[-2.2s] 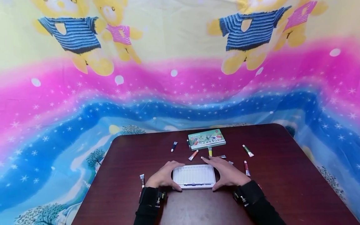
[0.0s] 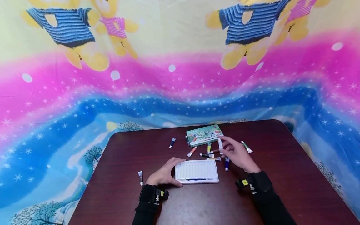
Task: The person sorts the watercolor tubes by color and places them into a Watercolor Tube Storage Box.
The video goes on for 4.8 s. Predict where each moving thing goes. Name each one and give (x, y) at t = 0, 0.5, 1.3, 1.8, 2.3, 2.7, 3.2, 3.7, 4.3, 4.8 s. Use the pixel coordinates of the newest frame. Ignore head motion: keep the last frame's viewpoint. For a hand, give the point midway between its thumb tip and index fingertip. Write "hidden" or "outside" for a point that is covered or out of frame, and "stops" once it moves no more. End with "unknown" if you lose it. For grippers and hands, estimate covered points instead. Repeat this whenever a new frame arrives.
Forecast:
white paint tube: (220, 146) (223, 141) (183, 166) (180, 169) stops
lemon yellow paint tube: (209, 148) (209, 148) (209, 148) (209, 148) (209, 148) (209, 148) (209, 148) (209, 148) (207, 149) (201, 147)
right hand: (220, 145) (223, 141) (183, 165) (179, 170) (180, 170) (181, 171) (182, 169) (207, 146) (207, 150) (204, 146)

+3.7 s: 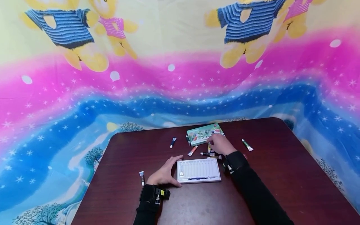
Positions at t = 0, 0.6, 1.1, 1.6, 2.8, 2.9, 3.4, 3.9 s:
lemon yellow paint tube: (210, 148) (207, 148) (202, 146) (209, 140) (215, 137) (217, 136) (216, 137) (214, 138)
right hand: (208, 145) (208, 149) (204, 145) (206, 138) (214, 133) (215, 132) (216, 132) (213, 136)

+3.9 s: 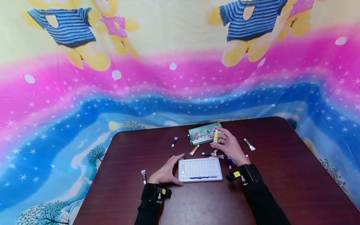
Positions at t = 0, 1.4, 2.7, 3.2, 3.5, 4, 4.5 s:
lemon yellow paint tube: (215, 137) (186, 168) stops
right hand: (215, 135) (184, 168) (186, 169) (186, 170) (186, 170) (187, 170) (196, 164)

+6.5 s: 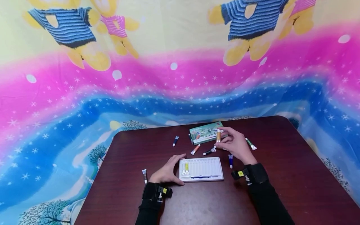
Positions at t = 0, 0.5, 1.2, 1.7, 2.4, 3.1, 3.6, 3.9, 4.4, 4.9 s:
ochre paint tube: (218, 137) (218, 137) (213, 139) (192, 162) (190, 166) stops
right hand: (217, 137) (217, 136) (212, 139) (191, 163) (189, 167) (190, 167) (190, 168) (190, 168) (191, 171) (201, 169)

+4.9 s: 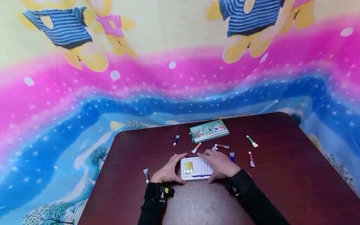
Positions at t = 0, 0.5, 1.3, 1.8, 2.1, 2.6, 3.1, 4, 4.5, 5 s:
orange paint tube: (196, 148) (196, 148) (196, 148) (196, 148) (197, 147) (198, 145) (200, 138) (193, 141) (196, 147) (194, 150)
left hand: (187, 168) (187, 168) (189, 165) (192, 149) (196, 149) (200, 145) (202, 139) (194, 142) (198, 147) (196, 151)
right hand: (202, 168) (215, 167) stops

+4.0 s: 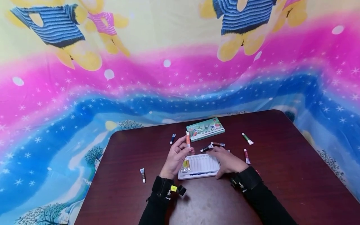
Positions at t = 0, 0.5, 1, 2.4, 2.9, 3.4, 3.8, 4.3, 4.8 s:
orange paint tube: (188, 140) (192, 145) (190, 149) (191, 164) stops
left hand: (189, 141) (194, 145) (192, 149) (194, 164) (194, 164) (193, 162) (193, 164) stops

